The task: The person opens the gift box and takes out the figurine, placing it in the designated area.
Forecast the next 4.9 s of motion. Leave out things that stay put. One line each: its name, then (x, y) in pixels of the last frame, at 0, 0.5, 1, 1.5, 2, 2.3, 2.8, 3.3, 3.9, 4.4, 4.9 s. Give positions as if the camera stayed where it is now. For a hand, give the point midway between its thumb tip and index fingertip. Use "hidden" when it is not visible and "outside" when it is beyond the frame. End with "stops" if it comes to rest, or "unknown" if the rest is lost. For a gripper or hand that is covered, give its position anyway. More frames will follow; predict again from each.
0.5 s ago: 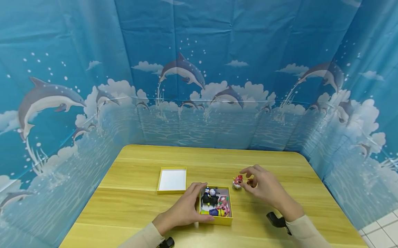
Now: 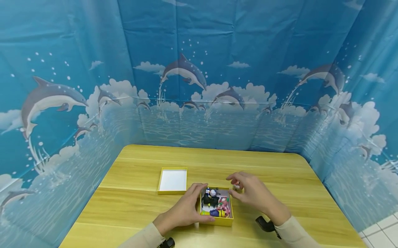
gray and white figurine with purple body: (213, 193) (213, 193) (213, 193) (213, 193) (212, 192) (212, 193) (212, 193) (214, 194) (217, 194) (220, 193) (224, 189)
right hand: (234, 186) (224, 192) (219, 195) (217, 194) (216, 194) (217, 194) (217, 195) (217, 196) (222, 192) (225, 191) (228, 188)

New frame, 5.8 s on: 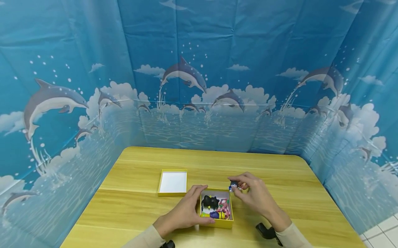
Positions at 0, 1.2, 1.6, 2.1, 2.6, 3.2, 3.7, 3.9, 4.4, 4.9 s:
gray and white figurine with purple body: (234, 185) (251, 181) (258, 179) (265, 180) (268, 182) (267, 185) (266, 189) stops
right hand: (236, 184) (254, 178) (261, 177) (268, 177) (271, 180) (271, 185) (270, 188) stops

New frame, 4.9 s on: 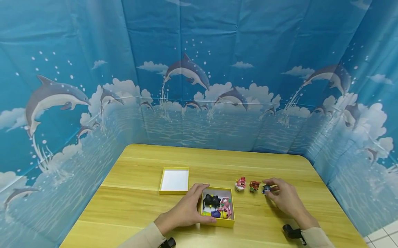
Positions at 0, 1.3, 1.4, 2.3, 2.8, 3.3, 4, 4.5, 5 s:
right hand: (270, 188) (270, 187) (270, 187) (271, 181) (263, 180) (247, 189) (233, 205) (228, 213) (226, 213)

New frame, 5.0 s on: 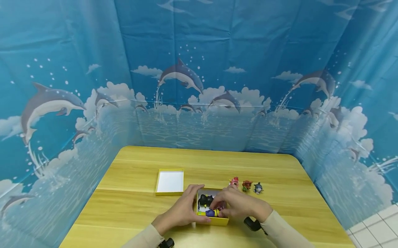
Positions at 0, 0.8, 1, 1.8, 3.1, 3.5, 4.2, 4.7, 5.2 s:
purple and yellow figurine: (213, 213) (209, 211) (209, 211) (209, 208) (214, 204) (215, 202) (219, 198) (222, 196) (226, 194)
right hand: (220, 212) (217, 209) (217, 208) (217, 205) (219, 199) (221, 200) (226, 198) (228, 196) (232, 195)

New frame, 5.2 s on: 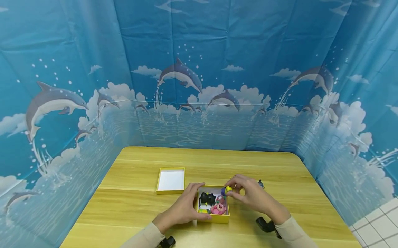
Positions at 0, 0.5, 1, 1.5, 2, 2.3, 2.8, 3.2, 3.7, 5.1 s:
purple and yellow figurine: (226, 191) (231, 190) (234, 193) (235, 195) (235, 198) (235, 199) (235, 200) (235, 200) (236, 200) hidden
right hand: (232, 191) (236, 190) (240, 192) (240, 195) (240, 199) (240, 200) (239, 201) (240, 201) (241, 201) (224, 194)

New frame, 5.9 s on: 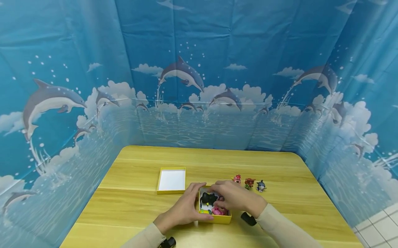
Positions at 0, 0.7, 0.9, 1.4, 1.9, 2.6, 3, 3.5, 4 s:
black cat figurine: (209, 199) (209, 199) (209, 200) (209, 199) (211, 198) (214, 196) (217, 195) (220, 194) (222, 193)
right hand: (217, 198) (211, 200) (210, 203) (211, 202) (213, 199) (216, 196) (221, 195) (224, 193) (227, 192)

